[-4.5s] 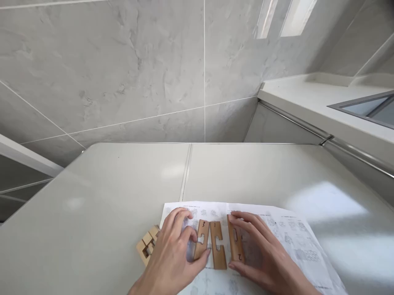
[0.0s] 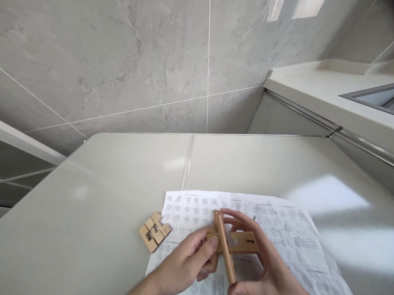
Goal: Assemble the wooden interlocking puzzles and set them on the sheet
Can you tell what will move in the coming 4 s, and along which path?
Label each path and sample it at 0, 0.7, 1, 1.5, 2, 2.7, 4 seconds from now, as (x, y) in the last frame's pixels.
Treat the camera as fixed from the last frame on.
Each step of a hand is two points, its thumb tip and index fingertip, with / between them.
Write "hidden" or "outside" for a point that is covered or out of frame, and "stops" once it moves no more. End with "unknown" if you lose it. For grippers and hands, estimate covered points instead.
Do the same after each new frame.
flat notched wooden plank with black mark: (233, 243) (206, 206) (207, 206) (214, 211) (220, 221) (236, 260) (224, 283)
flat slotted wooden plank: (226, 247) (203, 211) (203, 211) (208, 218) (215, 226) (225, 252) (217, 262)
flat C-notched wooden plank: (217, 223) (222, 232) (234, 218) (256, 204) (255, 204) (258, 210) (228, 261)
left hand: (220, 235)/(223, 253) (199, 210)/(197, 229) (199, 210)/(197, 230) (202, 215)/(204, 232) (209, 221)/(211, 239) (221, 240)/(216, 257) (217, 236)/(212, 258)
right hand: (227, 294)/(230, 213) (225, 247)/(221, 217) (235, 232)/(239, 203) (259, 208)/(251, 205) (258, 209)/(256, 191) (261, 207)/(265, 231) (233, 246)/(218, 241)

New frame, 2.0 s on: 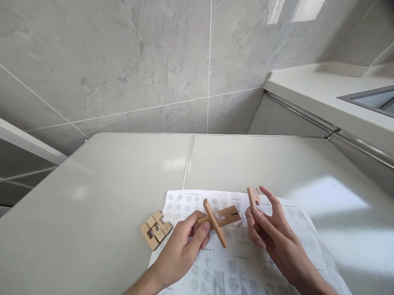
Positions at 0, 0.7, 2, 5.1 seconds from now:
flat notched wooden plank with black mark: (220, 219) (236, 257) (224, 279) (308, 218)
flat slotted wooden plank: (215, 224) (225, 249) (217, 258) (308, 219)
flat C-notched wooden plank: (254, 202) (257, 208) (228, 257) (304, 214)
notched wooden block marked 1: (150, 236) (150, 236) (150, 236) (174, 246)
notched wooden block marked 2: (156, 229) (156, 229) (156, 229) (183, 239)
notched light wooden block: (163, 222) (163, 222) (163, 222) (192, 234)
left hand: (210, 218)/(212, 236) (221, 237)/(216, 254) (217, 232)/(212, 254) (199, 252)/(192, 217)
right hand: (258, 207)/(256, 190) (260, 205)/(265, 229) (233, 243)/(219, 239) (252, 266)/(247, 262)

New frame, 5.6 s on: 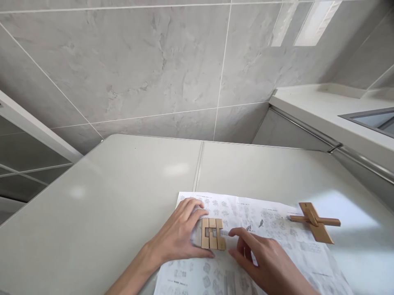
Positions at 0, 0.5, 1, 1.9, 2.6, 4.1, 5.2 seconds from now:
notched wooden block marked 1: (205, 234) (204, 228) (207, 225) (218, 239) (218, 241) (208, 221) (216, 245)
notched wooden block marked 2: (213, 234) (213, 234) (213, 234) hidden hidden (224, 229) (219, 241)
notched light wooden block: (220, 234) (231, 227) (228, 218) (219, 234) (219, 235) (207, 214) (214, 239)
left hand: (214, 259)/(213, 218) (210, 257)/(211, 213) (213, 249)/(212, 212) (224, 271)/(223, 225) (227, 279)/(224, 229) (216, 238)/(209, 207) (223, 279)/(225, 227)
right hand: (231, 249)/(227, 241) (228, 239)/(229, 238) (238, 216)/(227, 216) (228, 240)/(223, 235) (231, 239)/(224, 235) (230, 234)/(226, 227) (233, 245)/(228, 235)

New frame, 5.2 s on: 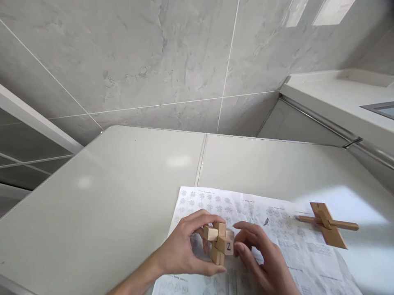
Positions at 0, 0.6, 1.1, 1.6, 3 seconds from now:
notched wooden block marked 1: (219, 244) (216, 247) (232, 215) (292, 194) (291, 196)
notched wooden block marked 2: (222, 240) (216, 247) (234, 215) (292, 194) (291, 198)
notched light wooden block: (216, 238) (217, 244) (234, 214) (294, 192) (292, 196)
left hand: (225, 279)/(229, 226) (212, 275)/(231, 232) (216, 236)/(213, 199) (214, 222)/(215, 207) (200, 195)/(198, 201)
right hand: (236, 245)/(231, 233) (227, 246)/(222, 257) (244, 217)/(235, 232) (289, 191)/(282, 198) (231, 228)/(227, 232)

